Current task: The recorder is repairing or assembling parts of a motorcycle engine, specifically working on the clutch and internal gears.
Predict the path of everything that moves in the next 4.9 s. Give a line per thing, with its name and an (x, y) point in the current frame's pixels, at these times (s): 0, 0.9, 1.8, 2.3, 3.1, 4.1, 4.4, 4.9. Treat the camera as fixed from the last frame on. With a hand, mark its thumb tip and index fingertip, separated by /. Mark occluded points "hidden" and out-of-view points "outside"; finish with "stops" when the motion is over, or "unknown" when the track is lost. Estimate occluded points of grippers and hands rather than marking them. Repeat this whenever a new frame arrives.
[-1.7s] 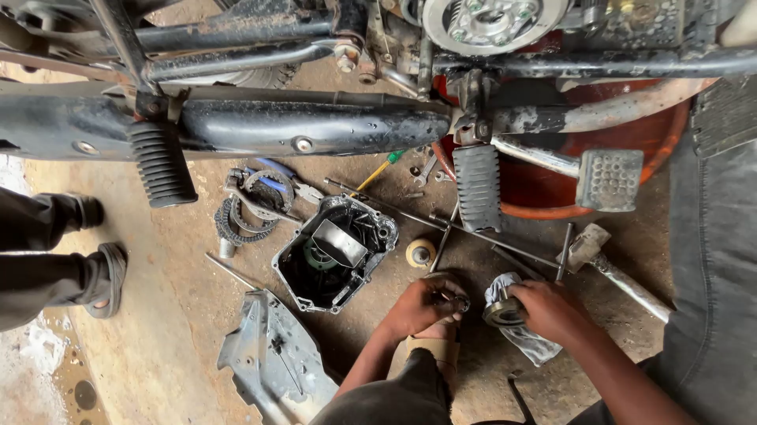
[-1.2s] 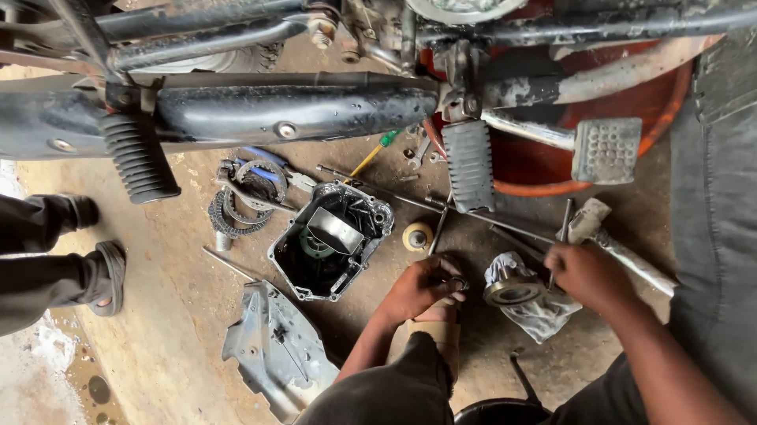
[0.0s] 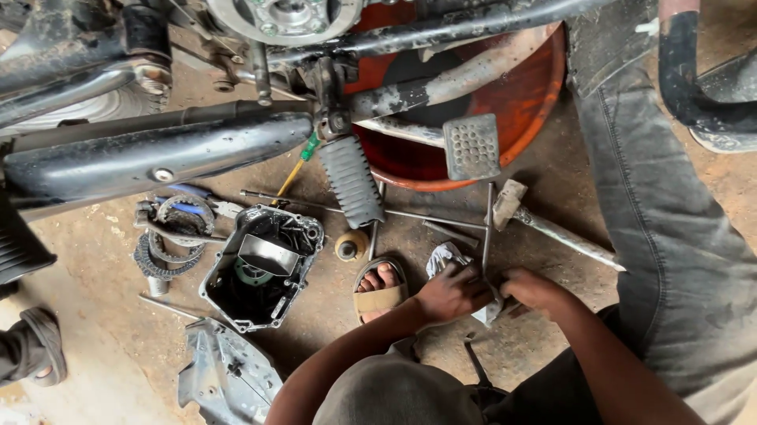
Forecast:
small round metal bearing: hidden hidden hidden hidden (458, 275) (279, 7) outside outside
white cloth rag: (487, 307) (485, 304) (483, 291) (471, 273) outside stops
left hand: (464, 310)/(492, 297) (470, 302)/(493, 291) (468, 298)/(481, 288) (480, 314)/(475, 300) (457, 277)/(466, 264) (263, 37)/(249, 19) (260, 19)/(250, 6) (262, 10)/(250, 2)
right hand: (500, 293)/(493, 293) (488, 290)/(481, 290) (489, 278)/(495, 294) (495, 276)/(486, 278) (500, 289)/(507, 279) (298, 25)/outside (313, 11)/outside (310, 10)/(317, 4)

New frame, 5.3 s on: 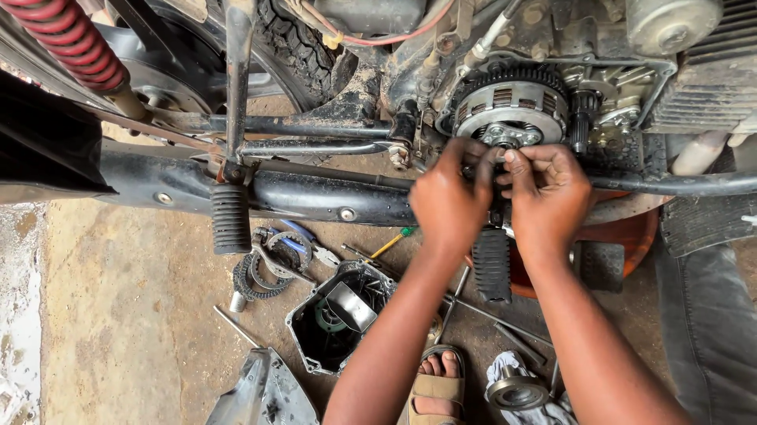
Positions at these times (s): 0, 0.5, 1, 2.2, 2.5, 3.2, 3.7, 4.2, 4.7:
T-handle socket wrench: (511, 326) (511, 326) (504, 324) (727, 378) (667, 324) (564, 233) (569, 229) (563, 231) (562, 241)
left hand: (493, 152)/(478, 152) (480, 153)/(468, 150) (506, 164)/(473, 169) (492, 160)/(482, 151) (505, 162)/(485, 160) (490, 165)/(475, 161) (495, 164)/(473, 165) (492, 165)/(476, 163) (490, 172)/(473, 162)
right hand: (510, 154)/(518, 156) (508, 154)/(524, 157) (542, 347)/(540, 337) (748, 417)/(710, 388) unknown

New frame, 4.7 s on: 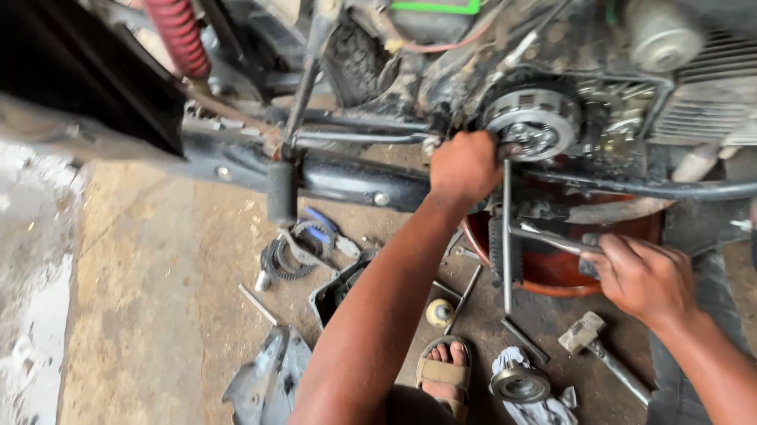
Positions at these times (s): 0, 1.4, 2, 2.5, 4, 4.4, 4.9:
T-handle socket wrench: (558, 242) (569, 222) (562, 241) (564, 233) (608, 346) (574, 375) (548, 352)
left hand: (497, 164)/(482, 156) (496, 162)/(481, 153) (501, 159)/(483, 156) (514, 149)/(483, 163) (523, 146)/(481, 154) (509, 148)/(486, 151) (514, 143)/(480, 151)
right hand: (592, 243)/(604, 236) (601, 245)/(618, 242) (604, 245)/(615, 237) (599, 250)/(615, 250) (583, 359)/(577, 362) (560, 362)/(554, 366) (543, 358)/(553, 339)

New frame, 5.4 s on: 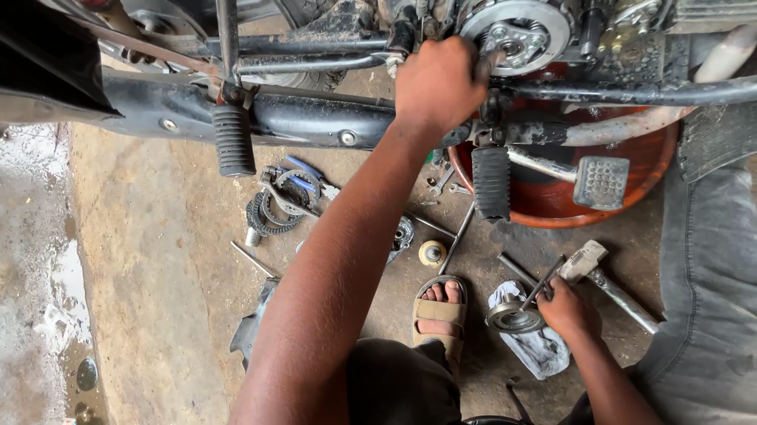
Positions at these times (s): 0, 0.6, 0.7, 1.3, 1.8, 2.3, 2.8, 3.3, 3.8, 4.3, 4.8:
white cloth rag: (541, 351) (541, 351) (541, 351) (541, 351) (541, 351) (541, 351) (541, 351) (541, 351) (541, 351) (536, 351) (540, 329)
T-handle socket wrench: (545, 287) (558, 279) (558, 280) (541, 306) (495, 281) (515, 283) (530, 281) (557, 293) stops
curved sheet-metal guard plate: (366, 241) (366, 241) (366, 241) (366, 241) (366, 241) (369, 240) (369, 244) (379, 231) (466, 271) (539, 302) (554, 293)
left hand: (491, 60)/(464, 70) (502, 60)/(464, 72) (511, 56)/(460, 75) (446, 114)/(442, 76) (336, 244)/(339, 239) (348, 235)/(350, 212) (363, 228)/(368, 219) (363, 235)/(365, 220) (443, 263)/(447, 252) (527, 300)/(529, 284) (542, 292)/(554, 279)
right hand: (538, 294)/(553, 283) (549, 279)/(557, 279) (551, 280)/(560, 280) (558, 277)/(557, 277) (526, 268)/(526, 268) (518, 277)/(517, 275) (508, 279)/(508, 279) (491, 281)/(491, 276) (561, 316)/(557, 308) (557, 338)/(562, 327) (546, 315)/(559, 313)

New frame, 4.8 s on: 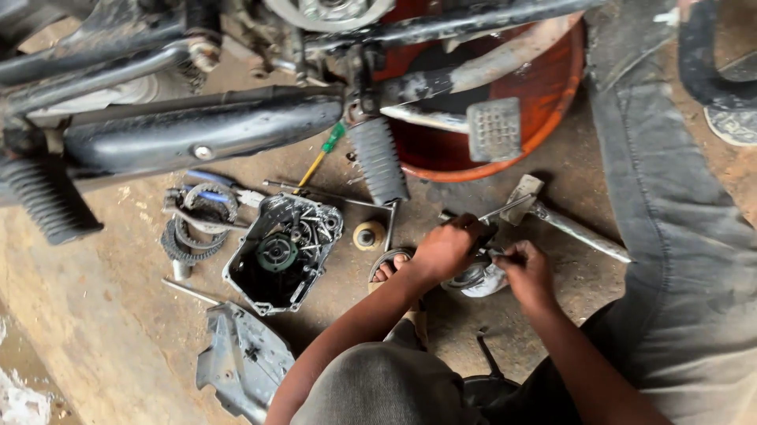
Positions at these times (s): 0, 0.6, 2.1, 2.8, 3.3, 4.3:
white cloth rag: (490, 279) (473, 287) (486, 267) (503, 262) stops
curved sheet-metal guard plate: (490, 243) (490, 244) (465, 232) (444, 241) (426, 261) (401, 5)
left hand: (477, 245)/(486, 229) (485, 250)/(488, 235) (448, 231)/(451, 219) (412, 233)/(415, 223) (385, 241)/(394, 235) (344, 51)/(314, 4)
right hand: (495, 262)/(506, 257) (486, 251)/(495, 255) (496, 253)/(503, 249) (474, 222)/(465, 211) (471, 240)/(461, 232) outside

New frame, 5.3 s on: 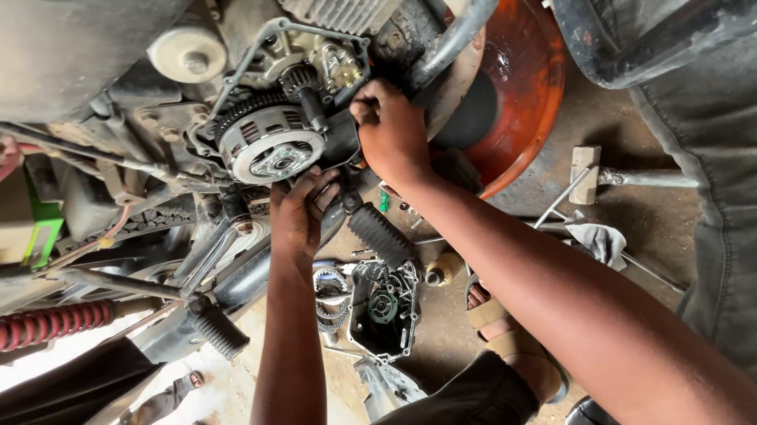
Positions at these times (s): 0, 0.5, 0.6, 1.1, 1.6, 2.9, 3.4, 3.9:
curved sheet-metal guard plate: (341, 142) (336, 143) (335, 141) (338, 147) (331, 156) hidden hidden hidden
left hand: (312, 173)/(305, 163) (314, 180)/(299, 157) (314, 181)/(295, 157) (316, 178)/(293, 156) (311, 175)/(290, 155) (334, 164)/(332, 151) unknown
right hand: (353, 103)/(358, 102) (339, 98)/(342, 97) (332, 98)/(340, 94) (338, 110)/(340, 105) (348, 128)/(340, 125) (394, 304)/(388, 305) (433, 307)/(431, 289) (413, 331)/(414, 306)

